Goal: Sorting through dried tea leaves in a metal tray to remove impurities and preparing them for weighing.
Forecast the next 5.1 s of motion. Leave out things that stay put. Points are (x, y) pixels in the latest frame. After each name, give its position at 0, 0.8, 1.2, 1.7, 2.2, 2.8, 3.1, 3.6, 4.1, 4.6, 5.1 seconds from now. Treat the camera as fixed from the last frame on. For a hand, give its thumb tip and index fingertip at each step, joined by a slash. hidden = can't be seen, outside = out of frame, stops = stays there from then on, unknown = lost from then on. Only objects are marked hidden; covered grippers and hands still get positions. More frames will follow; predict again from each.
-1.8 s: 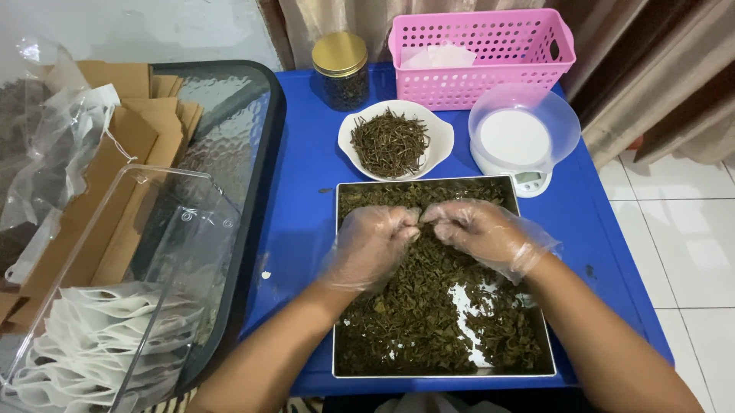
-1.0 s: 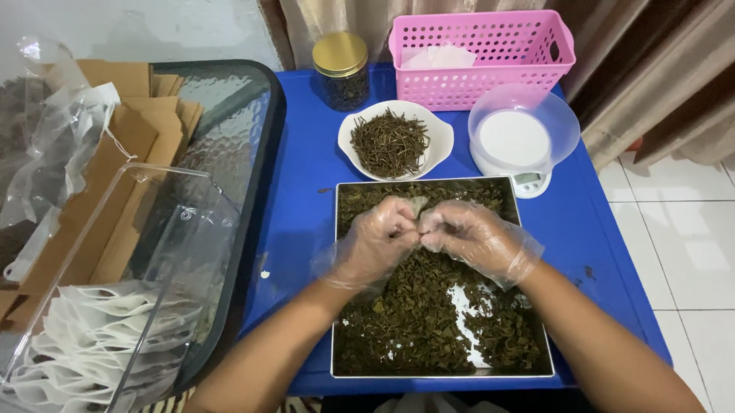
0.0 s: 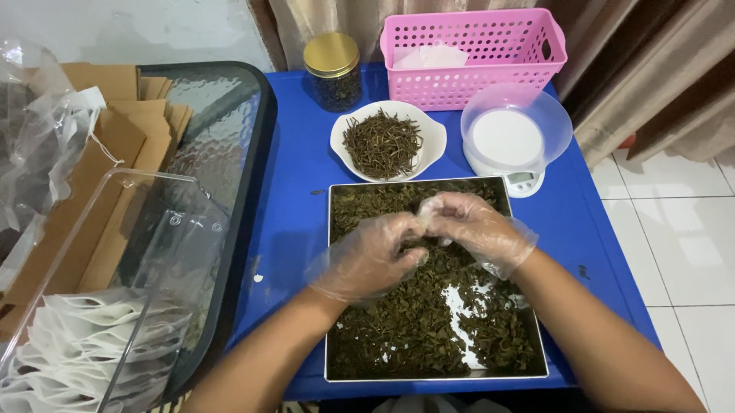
left hand: (422, 251)/(426, 237) (415, 269)/(419, 264) (415, 244)/(418, 244) (422, 239)/(418, 241) (423, 250)/(414, 252) (412, 274)/(422, 265) (410, 275)/(417, 273) (409, 275)/(413, 280) (418, 269)/(416, 225) (413, 274)/(400, 235) (402, 248)/(393, 239)
right hand: (423, 222)/(415, 218) (451, 213)/(440, 201) (442, 213)/(451, 216) (422, 234)/(413, 232) (418, 232)/(427, 242) (473, 143)/(478, 143) (400, 138)/(405, 104) (469, 133)/(460, 120) (450, 306)/(437, 292) (442, 269)/(425, 227) (430, 283)/(408, 221)

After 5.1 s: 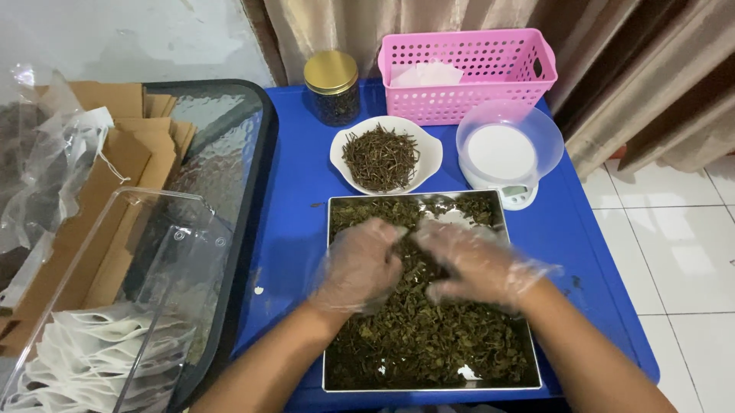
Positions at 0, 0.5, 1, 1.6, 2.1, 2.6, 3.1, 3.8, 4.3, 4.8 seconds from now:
left hand: (400, 258)/(391, 249) (384, 241)/(392, 236) (385, 242)/(397, 241) (395, 250)/(412, 223) (412, 273)/(417, 269) (437, 323)/(436, 282) (415, 285)/(414, 268) (401, 242)/(415, 229) (387, 228)/(403, 215) (387, 229)/(393, 225)
right hand: (427, 292)/(405, 232) (464, 229)/(444, 212) (448, 247)/(425, 239) (434, 251)/(436, 244) (445, 222)/(444, 209) (451, 214)/(442, 195) (475, 265)/(461, 262) (457, 231)/(447, 234) (453, 225)/(435, 223) (440, 257)/(429, 255)

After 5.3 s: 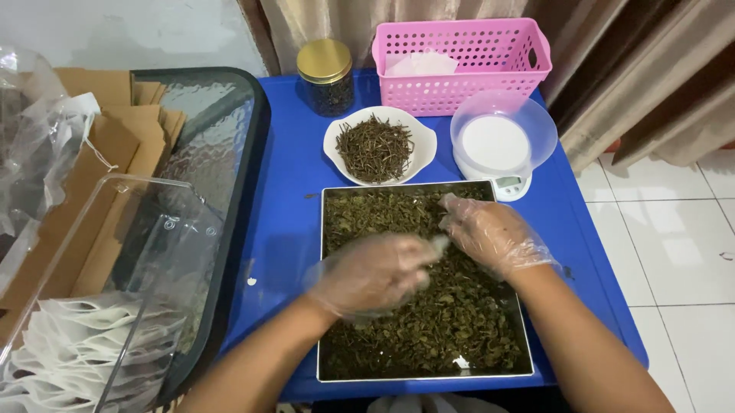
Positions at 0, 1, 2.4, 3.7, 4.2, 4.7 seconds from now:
left hand: (426, 275)/(439, 256) (372, 221)/(362, 226) (372, 214)/(369, 213) (371, 236)/(364, 242) (382, 245)/(373, 252) (377, 222)/(370, 225)
right hand: (452, 230)/(448, 214) (425, 289)/(415, 270) (438, 245)/(433, 236) (396, 124)/(387, 115) (304, 198)/(303, 184) (294, 174)/(299, 171)

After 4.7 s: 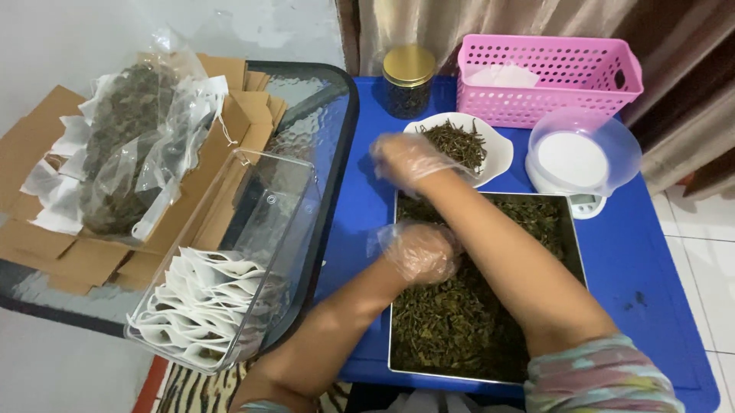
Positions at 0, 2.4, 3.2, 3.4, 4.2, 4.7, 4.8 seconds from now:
square metal tray of dried tea leaves: (488, 285) (544, 316) (592, 316) (603, 318) (597, 322) (612, 325) (611, 327)
white bowl of tea stems: (457, 150) (457, 150) (428, 152) (408, 146) stops
left hand: (427, 224)/(420, 226) (460, 204)/(454, 209) (423, 185)/(412, 191) (403, 179)/(400, 174) (503, 209)/(505, 206) (576, 164)/(554, 144) (571, 147)/(539, 138)
right hand: (373, 165)/(377, 163) (667, 335)/(664, 299) (715, 340)/(711, 305) (707, 356)/(711, 307) (698, 354)/(705, 307) (724, 344)/(727, 299) outside

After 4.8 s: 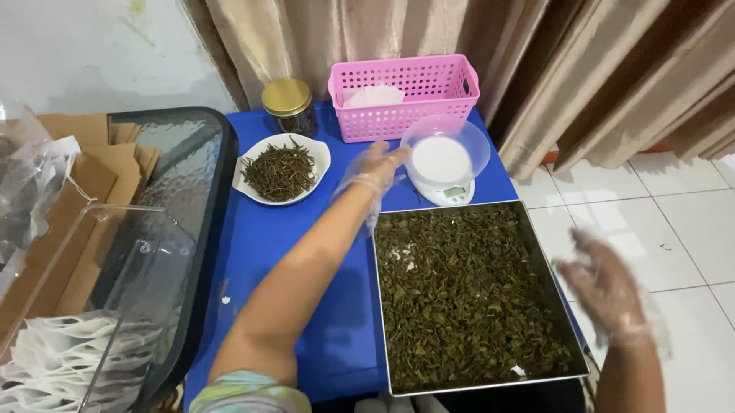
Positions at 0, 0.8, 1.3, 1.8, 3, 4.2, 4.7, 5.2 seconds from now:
square metal tray of dried tea leaves: (466, 294) (466, 294) (466, 294) (466, 294) (464, 296) (438, 206) stops
white digital scale with clear bowl: (442, 162) (442, 158) (432, 135) (310, 216) (300, 284) (305, 280) (312, 278) (316, 275)
left hand: (411, 149)/(394, 144) (425, 146)/(413, 154) (416, 121)/(403, 120) (259, 198)/(277, 193) (261, 270)/(269, 254) (257, 257)/(271, 249) (263, 257)/(278, 254) (256, 256)/(274, 249)
right hand: (555, 261)/(566, 228) (457, 163)/(474, 147) (435, 150)/(462, 119) (338, 216)/(357, 179) (453, 397)/(432, 344) (417, 288)/(414, 252) stops

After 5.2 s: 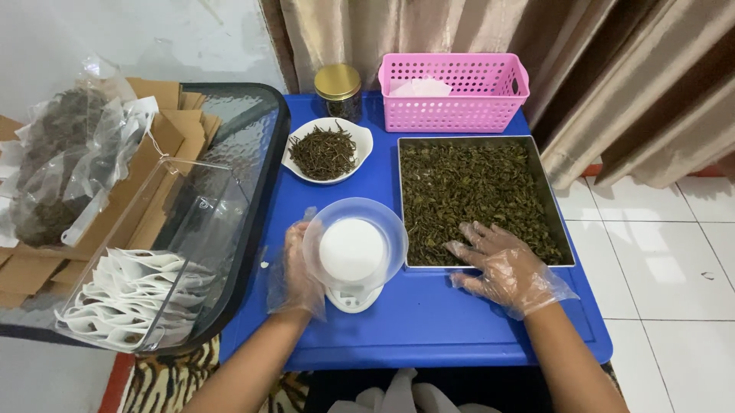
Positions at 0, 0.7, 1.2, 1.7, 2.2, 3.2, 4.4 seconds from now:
white bowl of tea stems: (327, 150) (327, 150) (330, 146) (343, 155) (346, 153) stops
left hand: (300, 228)/(315, 223) (270, 205)/(272, 197) (318, 166)/(310, 155) (315, 161)/(307, 155) (323, 158)/(304, 133) (353, 173)/(348, 157) (324, 152)/(323, 140)
right hand: (450, 280)/(449, 247) (455, 280)/(452, 246) (457, 277)/(453, 244) (457, 280)/(455, 247) (457, 280)/(456, 248) (458, 278)/(457, 246) (471, 306)/(453, 242)

